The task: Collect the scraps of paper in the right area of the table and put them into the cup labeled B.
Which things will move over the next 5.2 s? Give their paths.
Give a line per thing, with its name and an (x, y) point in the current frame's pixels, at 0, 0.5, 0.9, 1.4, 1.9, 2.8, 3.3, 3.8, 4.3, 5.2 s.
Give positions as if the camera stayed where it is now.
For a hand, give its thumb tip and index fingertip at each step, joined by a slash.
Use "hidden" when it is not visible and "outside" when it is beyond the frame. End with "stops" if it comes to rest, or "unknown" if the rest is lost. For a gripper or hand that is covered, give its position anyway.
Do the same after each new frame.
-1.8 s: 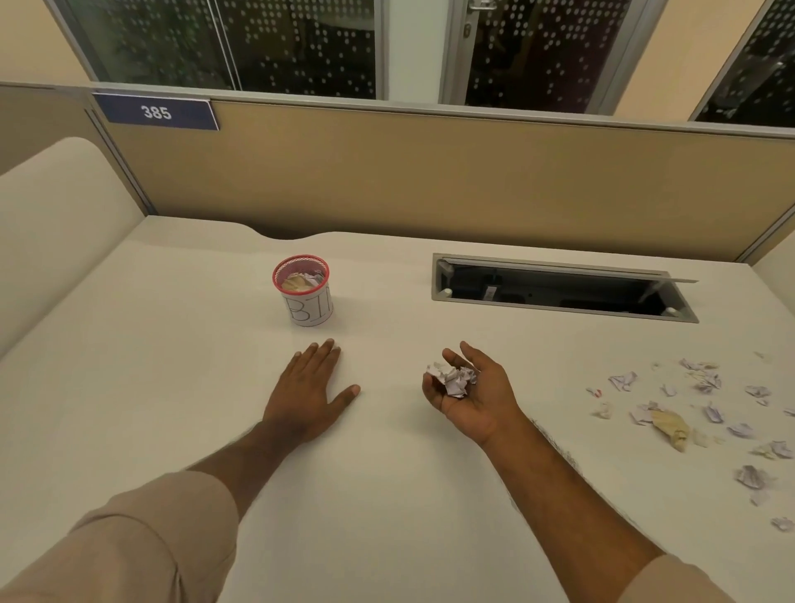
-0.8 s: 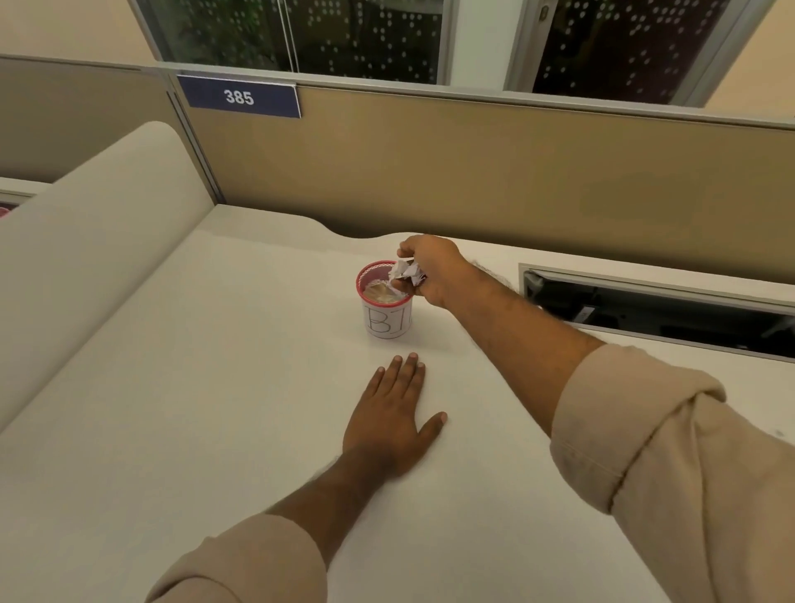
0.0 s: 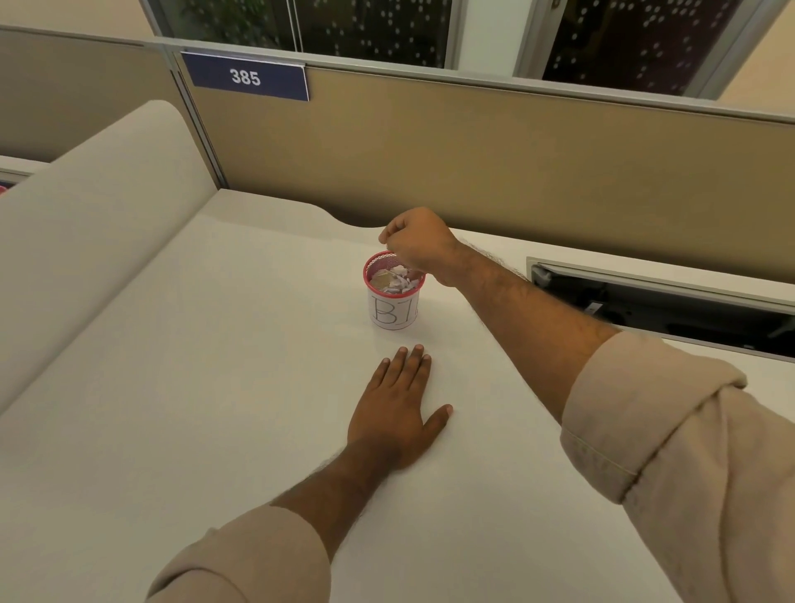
white and purple paper scrap: (767, 439) (767, 439) (767, 439) (767, 439) (767, 439) (767, 439) (759, 446) (722, 458) (727, 478) (704, 452)
left hand: (448, 400)/(427, 348) (447, 400)/(426, 348) (445, 403)/(425, 352) (529, 438)/(512, 386) (667, 493)/(645, 430) (791, 484)/(791, 432) (755, 471)/(761, 448) (731, 462)/(718, 465) (736, 483)/(746, 476) (715, 458)/(720, 438)
right hand: (400, 241)/(391, 248) (431, 255)/(424, 257) (519, 382)/(514, 376) (673, 486)/(662, 466) outside outside outside outside outside outside

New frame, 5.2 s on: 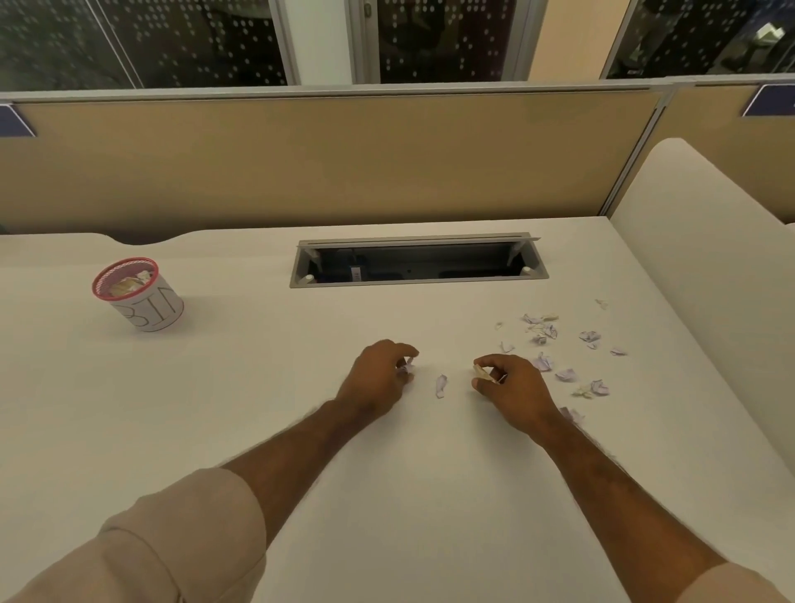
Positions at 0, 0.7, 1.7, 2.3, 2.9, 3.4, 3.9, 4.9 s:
tan paper scrap: (484, 372) (440, 388) (306, 371) (294, 366) (223, 330) (122, 251) hidden hidden
white and purple paper scrap: (407, 366) (402, 388) (152, 292) (142, 281) hidden hidden hidden hidden
left hand: (405, 367)/(414, 351) (403, 392)/(406, 387) (154, 299)/(155, 293) (127, 267)/(139, 268) (188, 382)/(180, 342) stops
right hand: (476, 378)/(475, 363) (437, 389)/(439, 389) (294, 372)/(290, 381) (280, 367)/(277, 375) (202, 330)/(203, 334) (104, 256)/(108, 258) (102, 279)/(115, 252) (110, 286)/(124, 273)

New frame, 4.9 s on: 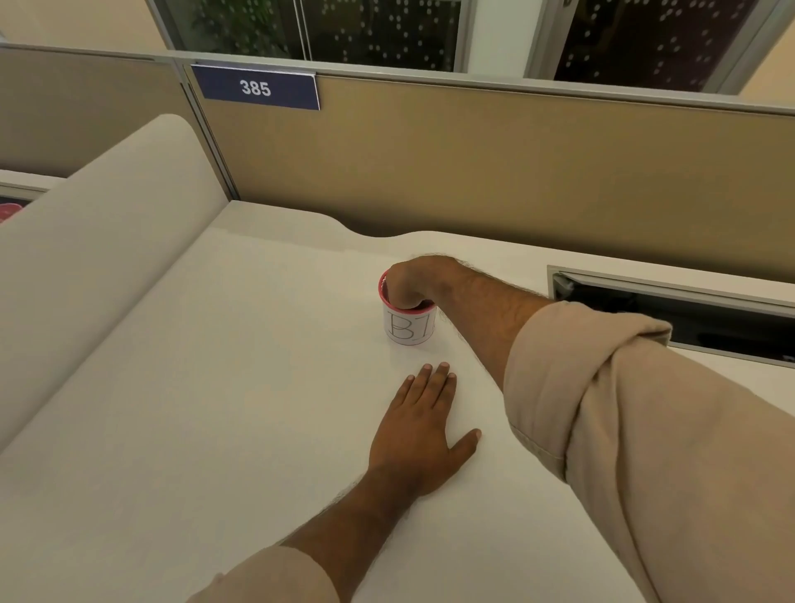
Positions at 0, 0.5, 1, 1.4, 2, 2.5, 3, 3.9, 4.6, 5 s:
left hand: (475, 427)/(452, 368) (476, 425)/(451, 366) (476, 426)/(452, 365) (478, 430)/(455, 371) (710, 565)/(670, 465) outside outside outside outside outside

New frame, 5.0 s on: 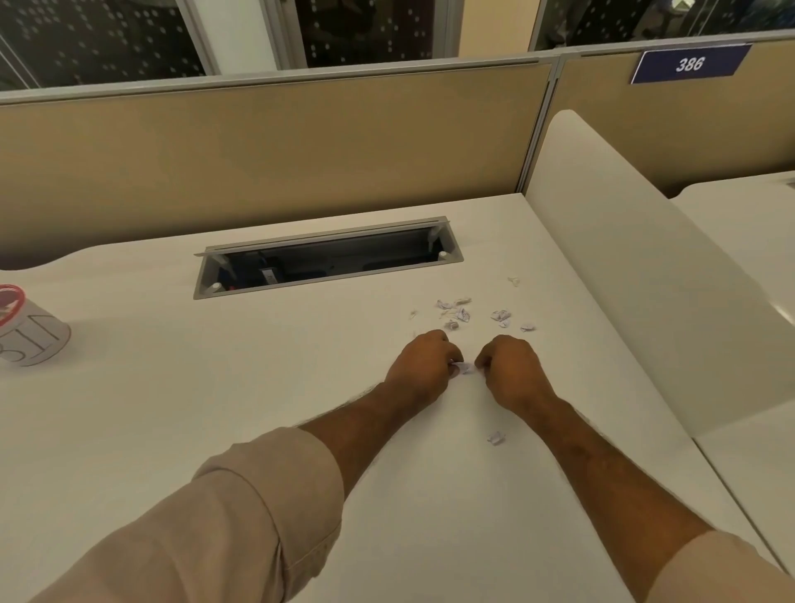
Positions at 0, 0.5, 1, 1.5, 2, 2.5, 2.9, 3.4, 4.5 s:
handful of white and purple paper scraps: (466, 367) (428, 383) (410, 393) (409, 388) (431, 401) (500, 452) (489, 433) (414, 409) (258, 407)
left hand: (456, 360)/(460, 357) (434, 377)/(428, 376) (415, 390)/(410, 395) (401, 392)/(410, 391) (424, 403)/(434, 400) (497, 456)/(491, 451) (478, 448)/(469, 445) (405, 405)/(410, 400) (183, 396)/(189, 359)
right hand: (489, 365)/(478, 359) (494, 402)/(491, 403) (490, 418)/(482, 420) (500, 412)/(492, 404) (495, 424)/(483, 411) (530, 415)/(522, 420) (502, 415)/(497, 418) (402, 401)/(386, 397) (241, 377)/(221, 390)

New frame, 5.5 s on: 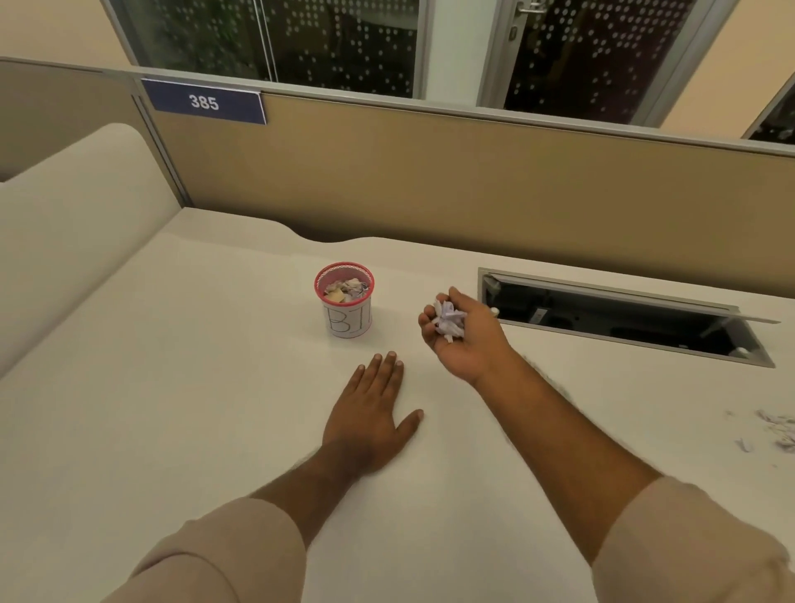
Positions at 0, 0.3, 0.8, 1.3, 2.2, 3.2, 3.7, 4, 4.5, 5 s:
handful of white and purple paper scraps: (448, 321) (393, 261) (351, 277) (349, 290) (349, 290) (349, 290) hidden hidden hidden hidden
bunch of small paper scraps: (780, 430) (780, 430) (780, 430) (780, 430) (780, 430) (780, 430) (780, 430) (773, 430) (768, 443) (749, 475)
left hand: (418, 406)/(399, 357) (416, 406)/(397, 355) (417, 405)/(396, 354) (417, 404)/(397, 354) (438, 406)/(414, 361) (719, 477)/(689, 415) (767, 474)/(731, 409) (776, 466)/(741, 401) (766, 460)/(761, 431) (721, 455)/(734, 452)
right hand: (447, 292)/(432, 301) (392, 237)/(379, 246) (352, 220)/(343, 243) (338, 225)/(332, 248) (600, 420)/(593, 415) outside outside outside (787, 447)/(763, 426) (774, 484)/(752, 474)

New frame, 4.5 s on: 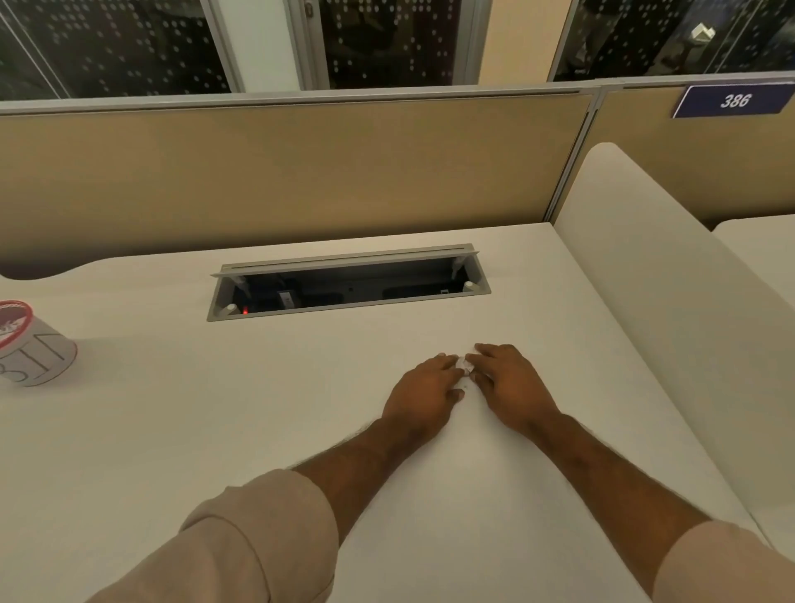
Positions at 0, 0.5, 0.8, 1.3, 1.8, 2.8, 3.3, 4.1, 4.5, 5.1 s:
bunch of small paper scraps: (466, 367) (443, 403) (450, 403) (524, 380) (501, 384) (396, 429) hidden hidden hidden hidden
left hand: (459, 384)/(462, 358) (410, 394)/(428, 386) (430, 400)/(441, 372) (431, 422)/(442, 420) (406, 416)/(429, 416) (385, 389)/(412, 406) (347, 397)/(372, 423) (364, 401)/(368, 423) (345, 403)/(351, 426) (312, 411)/(324, 433)
right hand: (475, 366)/(466, 352) (465, 404)/(450, 401) (485, 414)/(468, 406) (532, 376)/(527, 370) (488, 399)/(502, 367) (398, 439)/(384, 426) (388, 429)/(376, 418) (467, 413)/(473, 404) (453, 403)/(464, 431) (452, 398)/(457, 402)

